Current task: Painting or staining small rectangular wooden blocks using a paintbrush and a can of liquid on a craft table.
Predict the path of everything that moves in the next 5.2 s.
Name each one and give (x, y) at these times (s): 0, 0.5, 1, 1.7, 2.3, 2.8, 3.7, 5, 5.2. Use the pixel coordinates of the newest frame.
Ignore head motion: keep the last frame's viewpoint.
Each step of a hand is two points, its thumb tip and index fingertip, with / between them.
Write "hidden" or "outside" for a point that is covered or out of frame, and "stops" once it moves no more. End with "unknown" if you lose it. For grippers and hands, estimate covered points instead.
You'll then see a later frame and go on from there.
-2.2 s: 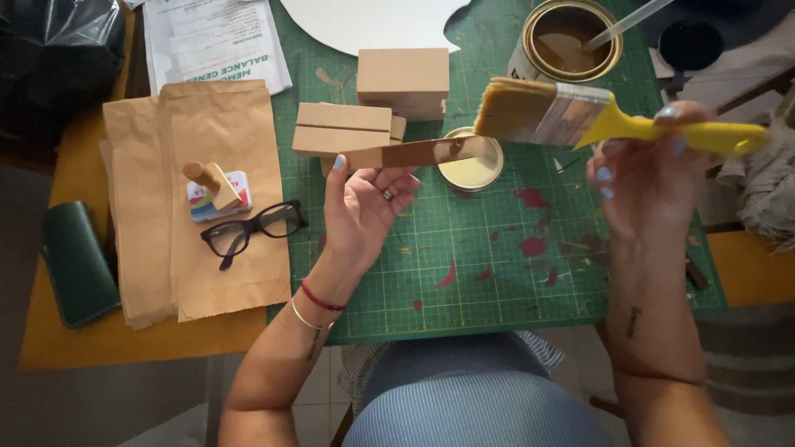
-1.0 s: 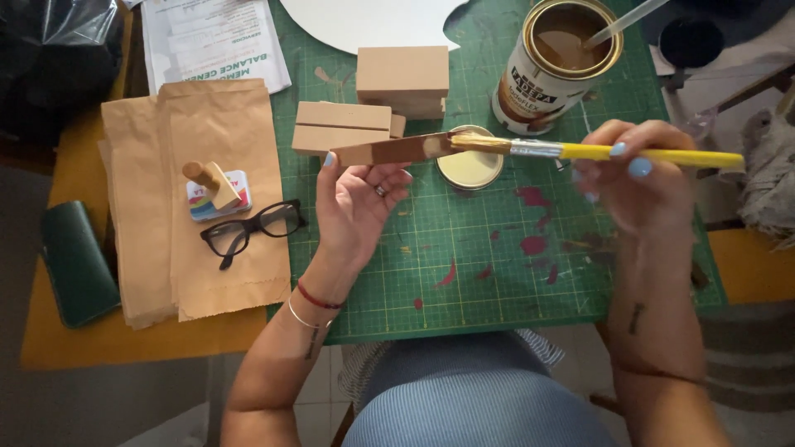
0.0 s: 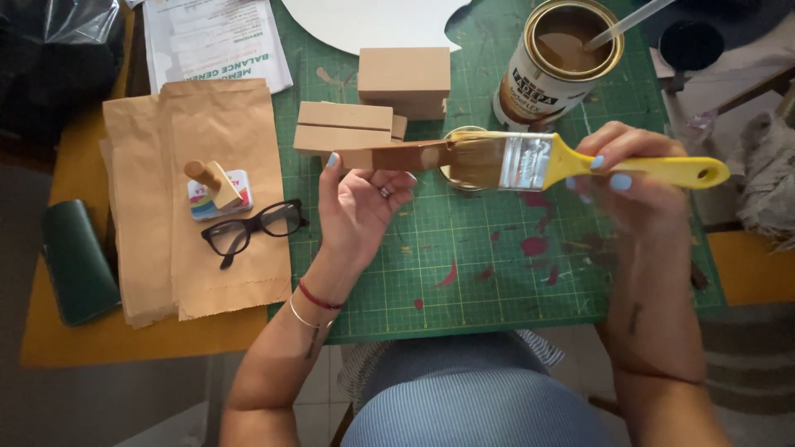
yellow-handled paintbrush: (574, 164) (572, 163) (594, 157) (614, 150) (572, 158) (687, 57) (636, 36) (686, 63) (683, 72)
slotted wooden block with brown stain: (397, 158) (395, 158) (398, 154) (415, 133) (432, 135) (443, 144) (443, 149) (447, 156) (449, 153)
left hand: (339, 158)/(403, 166) (333, 157)/(396, 165) (331, 157)/(394, 165) (354, 164)/(390, 144) (397, 189)/(378, 146) (400, 188)/(388, 151) (400, 183)/(391, 156) (391, 167)/(419, 169) (395, 172)/(413, 167)
right hand: (610, 180)/(597, 169) (612, 178)/(597, 165) (636, 173)/(617, 161) (658, 168)/(643, 161) (588, 174)/(585, 174) (723, 67)/(733, 60) (650, 33)/(657, 29) (695, 81)/(706, 67) (699, 84)/(702, 74)

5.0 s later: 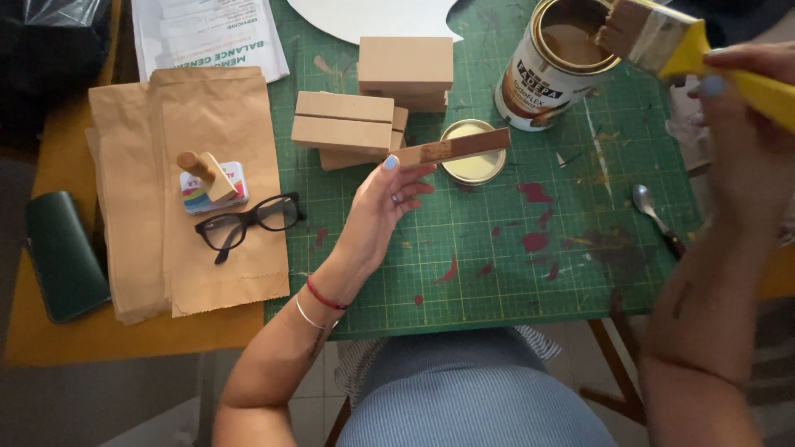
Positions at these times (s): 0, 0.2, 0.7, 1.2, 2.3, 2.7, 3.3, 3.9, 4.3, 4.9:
yellow-handled paintbrush: (696, 57) (691, 66) (638, 163) (611, 177) (581, 201) (620, 192) (551, 221) (515, 222) (504, 224) (532, 222)
slotted wooden block with brown stain: (451, 149) (452, 146) (458, 148) (455, 146) (471, 155) (454, 132) (456, 145) (450, 146) stops
left hand: (393, 160)/(421, 162) (397, 164)/(415, 160) (417, 179)/(416, 163) (414, 178)/(411, 162) (405, 177)/(456, 172) (391, 167)/(444, 159) (396, 189)/(454, 204) (397, 190)/(450, 204) (401, 190)/(452, 204) (394, 192)/(447, 207)
right hand: (704, 76)/(716, 61) (707, 78)/(710, 69) (669, 177)/(670, 166) (631, 196)/(632, 188) (593, 226)/(592, 215) (626, 220)/(632, 212) (542, 251)/(542, 238) (515, 242)/(511, 232) (505, 244)/(500, 234) (527, 251)/(524, 237)

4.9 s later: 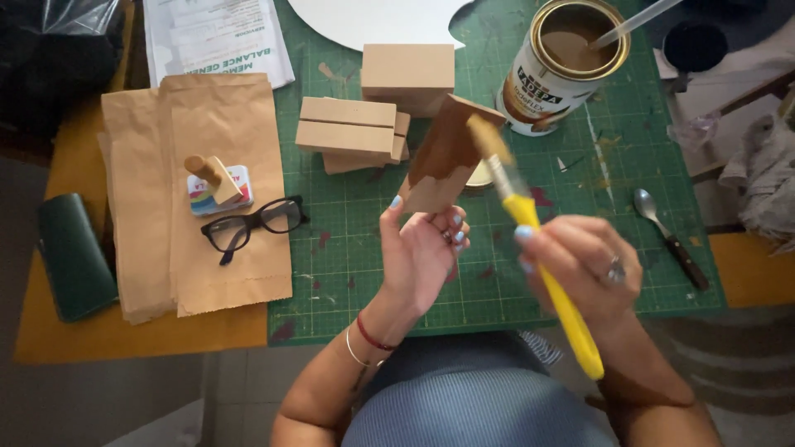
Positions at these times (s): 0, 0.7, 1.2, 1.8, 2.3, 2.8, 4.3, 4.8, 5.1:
yellow-handled paintbrush: (528, 225) (501, 239) (492, 245) (541, 257) (594, 219) (633, 163) (628, 123) (664, 113) (652, 113)
slotted wooden block with brown stain: (448, 154) (445, 151) (452, 150) (455, 154) (449, 185) (455, 169) (468, 183) (468, 180) (482, 168)
left hand: (394, 196)/(446, 211) (397, 197)/(448, 210) (410, 197)/(456, 209) (415, 205)/(437, 192) (419, 243)/(394, 183) (434, 229)/(408, 153) (436, 241)/(420, 169) (434, 227)/(434, 190) (444, 214)/(457, 200)
right hand: (523, 254)/(520, 240) (505, 261)/(499, 249) (496, 262)/(493, 255) (552, 288)/(543, 271) (631, 233)/(619, 219) (675, 146)/(678, 147) (657, 104)/(660, 107) (700, 96)/(706, 98) (708, 78)/(702, 92)

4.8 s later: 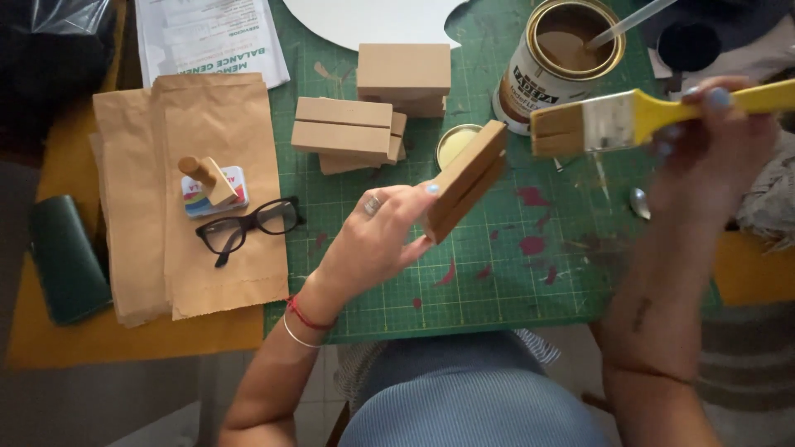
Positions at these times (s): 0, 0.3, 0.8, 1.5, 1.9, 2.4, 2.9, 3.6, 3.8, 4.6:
yellow-handled paintbrush: (661, 113) (649, 113) (671, 75) (655, 14) (673, 62) (707, 41) (722, 52) (639, 117) (613, 127) (628, 149)
slotted wooden block with brown stain: (466, 181) (479, 169) (481, 174) (470, 165) stops
left hand: (431, 228)/(432, 192) (442, 215)/(455, 202) (438, 217)/(448, 208) (429, 207)/(437, 199) stops
right hand: (697, 95)/(703, 97) (705, 78)/(699, 92) (723, 53)/(731, 47) outside/(675, 17) (687, 63)/(690, 54) (741, 33)/(743, 32) (779, 52)/(750, 53) (685, 110)/(681, 111) (655, 116)/(656, 113) (672, 133)/(674, 137)

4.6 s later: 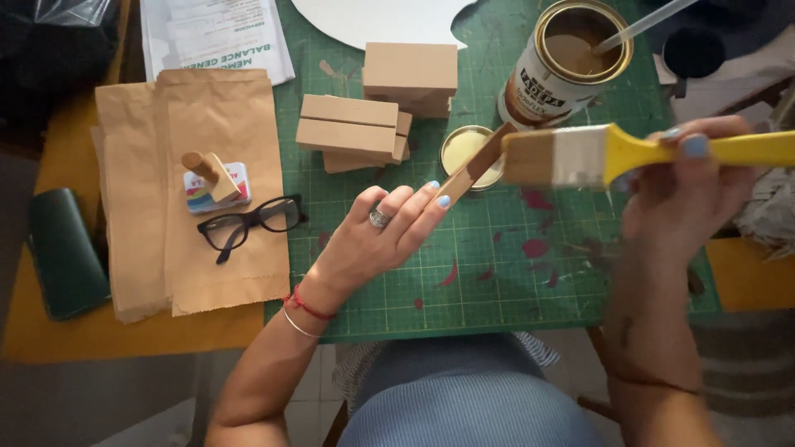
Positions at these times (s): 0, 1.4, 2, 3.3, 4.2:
yellow-handled paintbrush: (636, 153) (664, 138) (632, 142) (653, 130) (658, 138)
slotted wooden block with brown stain: (475, 166) (475, 180) (476, 209) (476, 223) (439, 197)
left hand: (432, 209)/(443, 199) (433, 217)/(445, 207) (408, 220)/(458, 235) (398, 222)/(454, 259) (383, 219)/(383, 224)
right hand: (682, 137)/(682, 141) (704, 116)/(715, 121) (689, 107)/(664, 115) (684, 87)/(669, 102) (712, 128)/(682, 124)

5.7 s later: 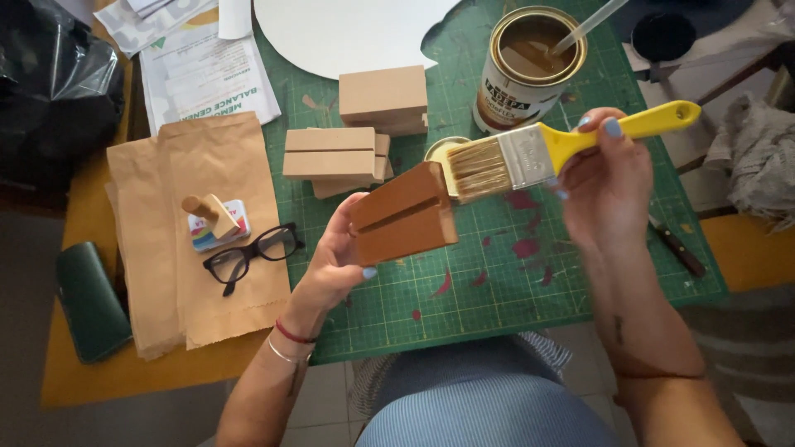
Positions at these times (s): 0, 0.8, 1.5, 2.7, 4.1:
yellow-handled paintbrush: (569, 144) (565, 161) (562, 160) (551, 274) (551, 191)
slotted wooden block with brown stain: (402, 215) (412, 213) (419, 220) (401, 195) (406, 208)
left hand: (378, 273)/(368, 189) (391, 272)/(380, 192) (392, 271)/(389, 199) (379, 254)/(368, 187) (387, 266)/(372, 189)
right hand: (608, 125)/(582, 130) (606, 146)/(579, 148) (601, 147)/(581, 149) (561, 300)/(552, 286) (581, 182)/(569, 174)

